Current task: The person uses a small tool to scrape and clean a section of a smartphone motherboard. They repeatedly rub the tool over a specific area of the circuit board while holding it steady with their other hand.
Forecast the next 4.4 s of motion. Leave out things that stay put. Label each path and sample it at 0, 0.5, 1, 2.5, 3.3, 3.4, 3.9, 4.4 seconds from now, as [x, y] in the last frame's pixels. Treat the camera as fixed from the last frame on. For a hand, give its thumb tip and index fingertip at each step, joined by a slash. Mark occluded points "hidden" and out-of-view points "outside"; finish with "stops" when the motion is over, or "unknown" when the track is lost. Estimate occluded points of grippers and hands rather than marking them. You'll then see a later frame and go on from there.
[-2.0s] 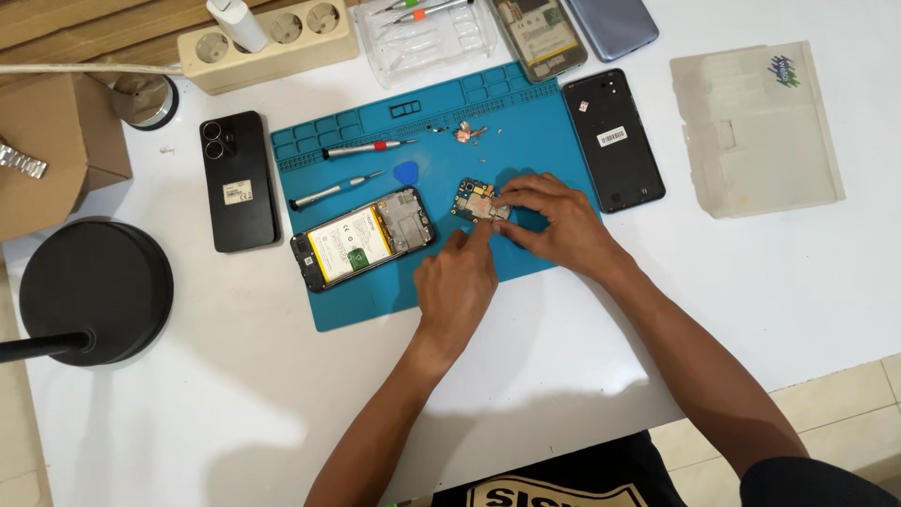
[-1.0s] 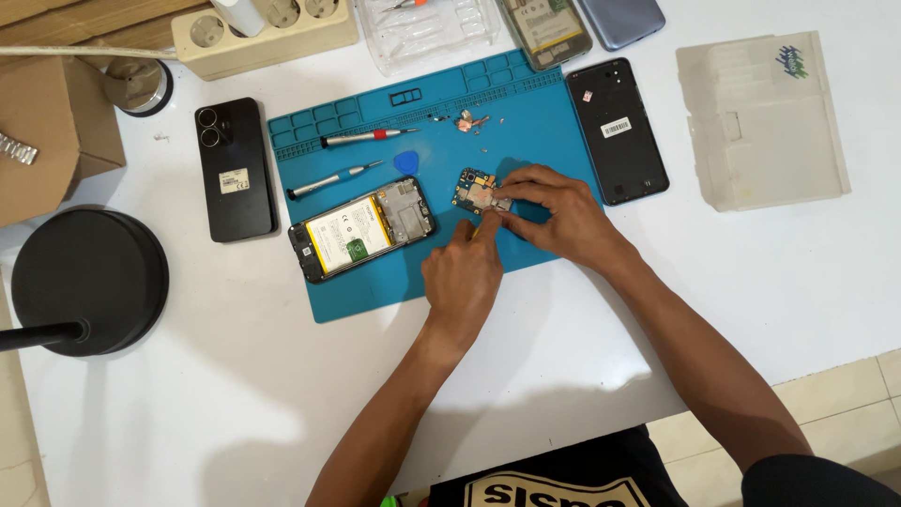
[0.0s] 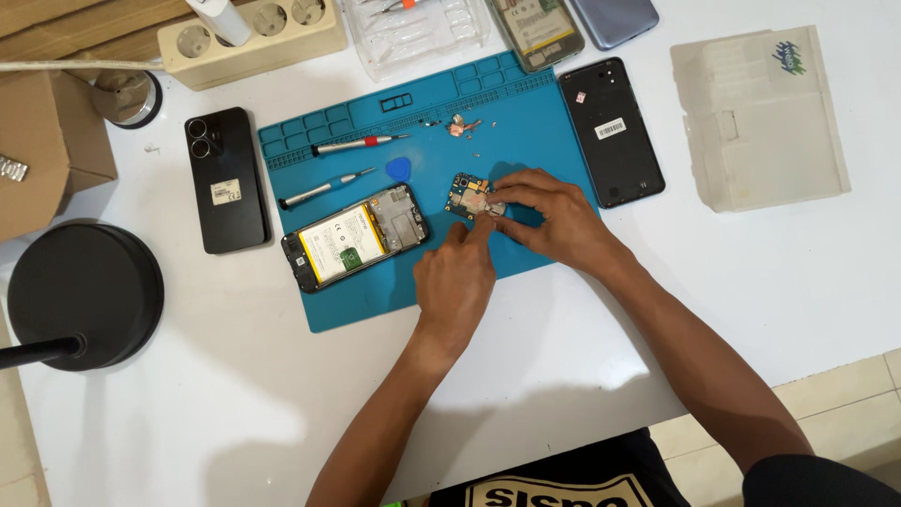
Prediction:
right hand: [497, 229]/[489, 200] [501, 225]/[493, 198] [498, 225]/[494, 196] [496, 226]/[492, 195] [494, 216]/[494, 197] [493, 210]/[492, 194] [505, 193]/[507, 193] [506, 193]/[507, 188]

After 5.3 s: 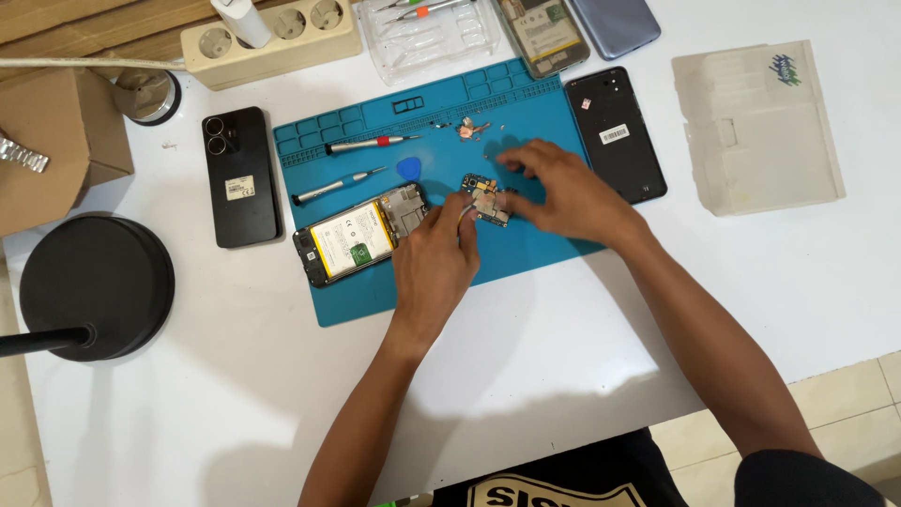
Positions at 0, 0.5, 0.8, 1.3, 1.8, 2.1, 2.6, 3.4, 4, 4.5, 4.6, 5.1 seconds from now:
small yellow-handled scraping tool: [463, 215] hidden hidden hidden [477, 249] stops
left hand: [472, 213]/[467, 202] [479, 235]/[475, 221] [480, 241]/[476, 228] [478, 255]/[480, 221] stops
right hand: [499, 206]/[499, 161] [497, 231]/[505, 198] [501, 240]/[498, 225] [501, 244]/[499, 227] [505, 243]/[500, 228] [502, 241]/[498, 224] [498, 239]/[496, 223] stops

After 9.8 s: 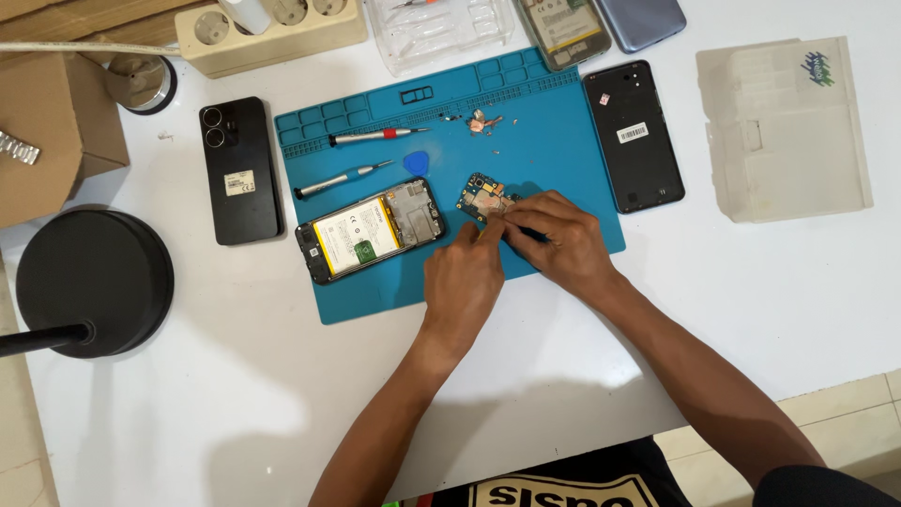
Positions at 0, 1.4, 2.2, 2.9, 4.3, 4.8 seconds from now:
left hand: [486, 243]/[493, 215] [485, 241]/[493, 213] [490, 235]/[494, 216] [491, 236]/[492, 211] [485, 229]/[485, 213] [480, 240]/[480, 233]
right hand: [505, 229]/[506, 216] [508, 230]/[505, 203] [501, 227]/[507, 197] [504, 227]/[504, 200] [508, 235]/[510, 188] [507, 243]/[507, 209]

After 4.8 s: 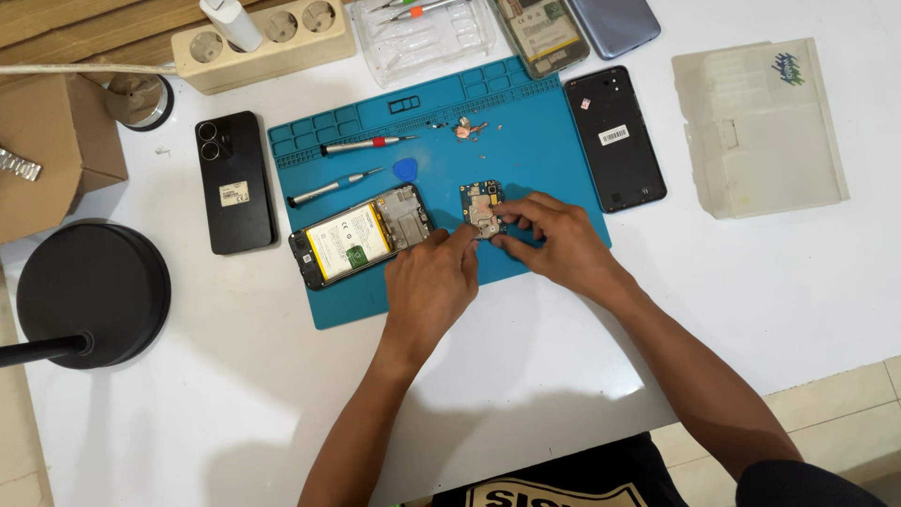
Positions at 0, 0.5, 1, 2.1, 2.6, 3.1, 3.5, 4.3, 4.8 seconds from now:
left hand: [471, 244]/[471, 237] [472, 256]/[480, 229] [475, 265]/[484, 229] [466, 256]/[473, 233] stops
right hand: [498, 247]/[497, 213] [500, 244]/[494, 220] [505, 245]/[496, 221] [493, 239]/[492, 213] [489, 245]/[483, 196] [484, 242]/[481, 206] stops

